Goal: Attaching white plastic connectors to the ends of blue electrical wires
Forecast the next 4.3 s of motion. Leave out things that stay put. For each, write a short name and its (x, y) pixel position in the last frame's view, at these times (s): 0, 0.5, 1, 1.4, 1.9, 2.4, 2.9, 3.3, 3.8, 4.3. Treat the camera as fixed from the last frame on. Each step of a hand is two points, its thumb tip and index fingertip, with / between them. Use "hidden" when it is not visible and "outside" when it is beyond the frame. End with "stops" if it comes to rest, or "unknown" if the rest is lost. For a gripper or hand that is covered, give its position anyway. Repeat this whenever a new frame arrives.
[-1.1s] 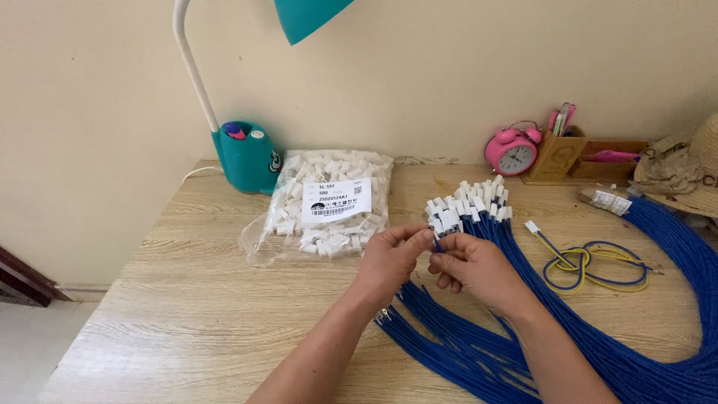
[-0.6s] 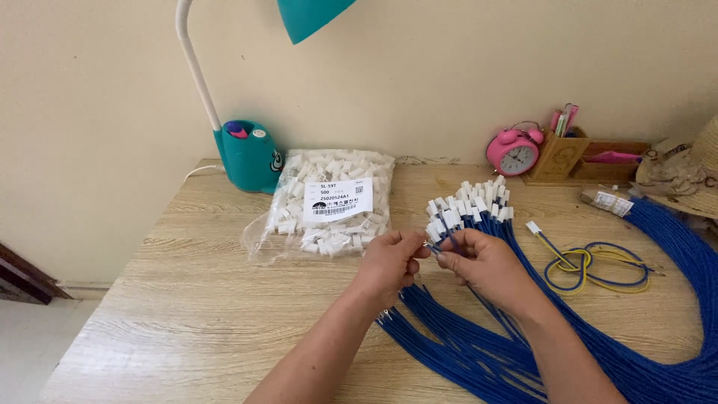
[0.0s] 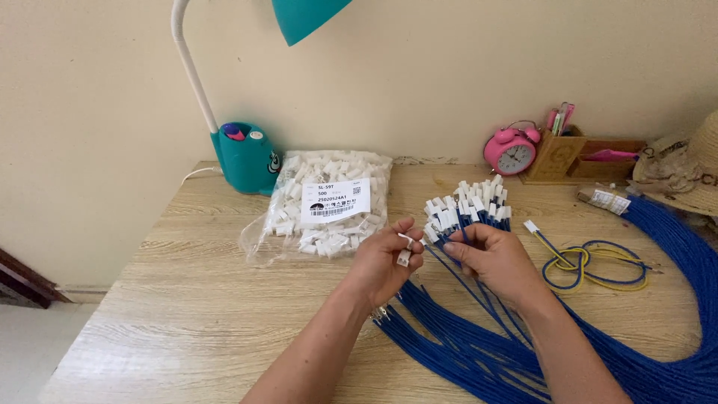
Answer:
blue wire: (503, 307) (506, 308) (510, 310) (518, 315) (468, 244) (460, 241) (485, 229) (475, 217) (483, 292) (484, 293)
white plastic connector: (407, 239) (418, 235) (423, 238) (422, 242) (431, 244) (435, 245) (426, 237) (426, 237) hidden hidden
white plastic connector: (404, 258) (402, 261) (404, 265) (404, 266) (404, 261) (404, 257) (403, 252) (396, 229) (411, 225) (418, 225)
left hand: (410, 246)/(411, 223) (411, 222)/(415, 222) (414, 225)/(419, 230) (417, 224)/(419, 231) (428, 232)/(427, 240) (432, 236)/(428, 241) (403, 246)/(400, 216) (407, 241)/(407, 216) (413, 229)/(416, 215) (407, 223)/(418, 218)
right hand: (447, 249)/(451, 244) (450, 244)/(450, 247) (449, 248)/(450, 250) (449, 251)/(454, 255) (448, 254)/(449, 254) (443, 253)/(441, 253) (474, 229)/(472, 223) (475, 220)/(478, 213) (455, 223)/(455, 220) (459, 229)/(452, 232)

